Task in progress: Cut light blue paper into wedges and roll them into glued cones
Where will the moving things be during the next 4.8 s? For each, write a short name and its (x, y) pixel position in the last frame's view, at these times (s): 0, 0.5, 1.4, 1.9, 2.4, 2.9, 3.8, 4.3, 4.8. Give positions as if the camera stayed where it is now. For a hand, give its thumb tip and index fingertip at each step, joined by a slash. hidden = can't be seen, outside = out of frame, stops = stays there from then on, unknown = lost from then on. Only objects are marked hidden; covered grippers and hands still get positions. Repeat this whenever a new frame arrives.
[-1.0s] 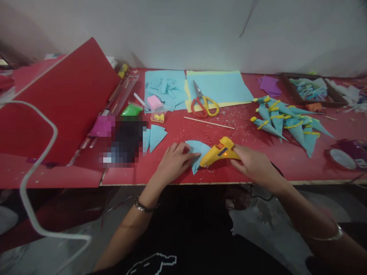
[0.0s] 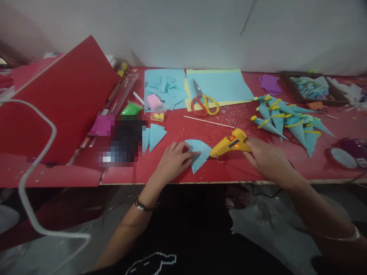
yellow hot glue gun: (232, 143) (238, 140) (237, 141) (238, 142) (234, 145) (234, 147) (223, 155) (223, 156) (230, 151)
right hand: (245, 150)/(240, 145) (251, 148)/(247, 142) (246, 152)/(246, 147) (250, 151)/(246, 147) (248, 153)/(243, 149) (237, 160)/(242, 147) (235, 166)/(231, 159) (236, 166)/(232, 162) (243, 163)/(238, 157)

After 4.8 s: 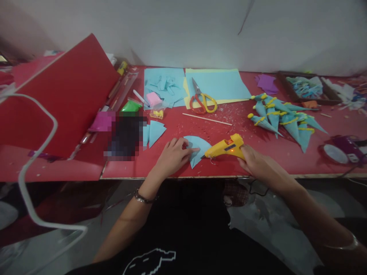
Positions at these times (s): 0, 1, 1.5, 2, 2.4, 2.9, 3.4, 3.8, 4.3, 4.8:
yellow hot glue gun: (227, 147) (250, 125) (245, 128) (245, 127) (245, 121) (221, 106) (218, 106) (222, 108) (217, 112) (208, 116)
long translucent glue stick: hidden hidden hidden hidden (141, 77) (151, 171) (177, 174) (138, 149) outside hidden
left hand: (190, 154)/(198, 150) (137, 110)/(141, 109) (122, 104)/(118, 109) unknown
right hand: (239, 158)/(235, 153) (245, 137)/(246, 137) (241, 138)/(242, 136) (249, 135)/(242, 139) (236, 130)/(233, 134) (223, 119)/(228, 107) (223, 119)/(226, 109) (229, 118)/(229, 106) (221, 119)/(221, 116) (215, 121)/(211, 122)

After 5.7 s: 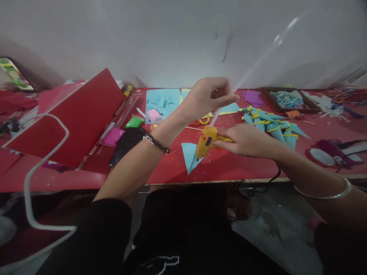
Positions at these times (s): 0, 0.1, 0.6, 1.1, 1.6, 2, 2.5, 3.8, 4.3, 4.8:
yellow hot glue gun: (207, 141) (208, 140) (210, 137) (210, 137) (209, 139) (209, 139) (207, 145) (212, 142) (215, 139) (230, 134)
long translucent glue stick: (258, 63) (238, 54) (241, 78) (238, 79) (243, 82) (235, 87) (239, 89) (248, 90) (251, 86) (274, 107)
left hand: (238, 97)/(226, 104) (234, 95)/(222, 102) (234, 100)/(238, 105) (236, 97)/(221, 107) (236, 106)/(220, 113) (232, 105)/(220, 110) (229, 114)/(218, 119) (239, 112)/(226, 120) (242, 108)/(229, 116) (208, 117)/(212, 116)
right hand: (212, 143)/(220, 143) (213, 142)/(221, 143) (216, 139)/(223, 142) (215, 139)/(221, 140) (215, 141)/(217, 139) (215, 142)/(217, 140) (213, 147)/(214, 145) (216, 144)/(220, 141) (220, 140)/(223, 138) (227, 148)/(241, 145)

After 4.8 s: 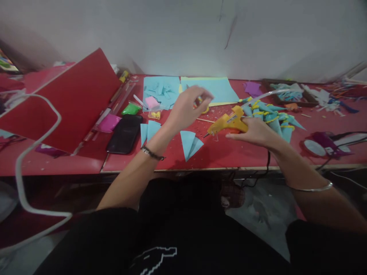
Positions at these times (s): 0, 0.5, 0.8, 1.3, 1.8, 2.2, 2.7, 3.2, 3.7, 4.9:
yellow hot glue gun: (228, 122) (216, 137) (219, 135) (223, 133) (225, 131) (224, 131) (217, 137) (211, 141) (212, 141) (232, 121)
long translucent glue stick: (275, 92) (255, 105) (273, 99) (278, 96) (283, 93) (284, 96) (272, 99) (261, 101) (260, 99) (304, 111)
left hand: (208, 102)/(212, 101) (186, 143)/(190, 142) (187, 144)/(190, 141) (187, 144)/(190, 141) (187, 143)/(190, 141) (185, 146)/(189, 142) (185, 146)/(189, 142) (184, 147)/(189, 142) (184, 147)/(189, 142) (183, 144)/(186, 137)
right hand: (225, 136)/(239, 133) (218, 147)/(227, 144) (222, 146)/(229, 145) (227, 144)/(232, 143) (229, 141)/(234, 140) (229, 142)/(234, 141) (222, 147)/(226, 146) (216, 152)/(219, 150) (217, 151)/(220, 150) (231, 129)/(234, 129)

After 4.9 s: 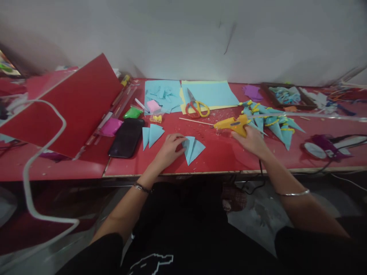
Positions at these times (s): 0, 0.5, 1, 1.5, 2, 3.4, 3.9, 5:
yellow hot glue gun: (233, 125) (230, 125) (237, 117) stops
light blue paper wedge: (193, 148) (191, 148) (191, 149) (186, 123) (195, 115) (192, 114) stops
long translucent glue stick: (304, 115) (304, 143) (312, 134) (290, 131) stops
left hand: (184, 148)/(187, 140) (185, 146)/(182, 141) (181, 139)/(180, 135) (174, 126)/(173, 119) (184, 114)/(180, 115) (185, 115)/(181, 122) (183, 114)/(180, 122) (176, 111)/(173, 115)
right hand: (232, 133)/(235, 132) (229, 131)/(230, 129) (233, 124)/(237, 123) (231, 144)/(227, 144) (201, 121)/(198, 121) (189, 115)/(191, 117) stops

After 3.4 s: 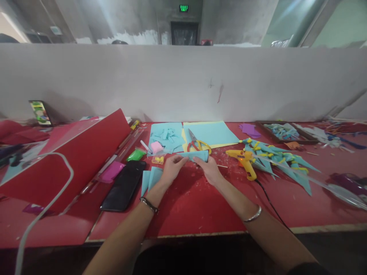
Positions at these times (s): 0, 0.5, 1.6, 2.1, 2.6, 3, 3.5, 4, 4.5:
left hand: (189, 157)/(185, 164) (187, 156)/(184, 165) (180, 154)/(178, 157) (176, 153)/(175, 158) (189, 163)/(186, 167) (191, 166)/(186, 172) (191, 165)/(184, 172) (186, 162)/(179, 170) (191, 162)/(192, 168)
right hand: (193, 157)/(196, 159) (194, 158)/(194, 159) (194, 157)/(195, 160) (194, 157)/(196, 159) (190, 164)/(192, 166) (193, 159)/(196, 162) (199, 154)/(199, 159) (205, 150)/(200, 152) (196, 155)/(194, 160)

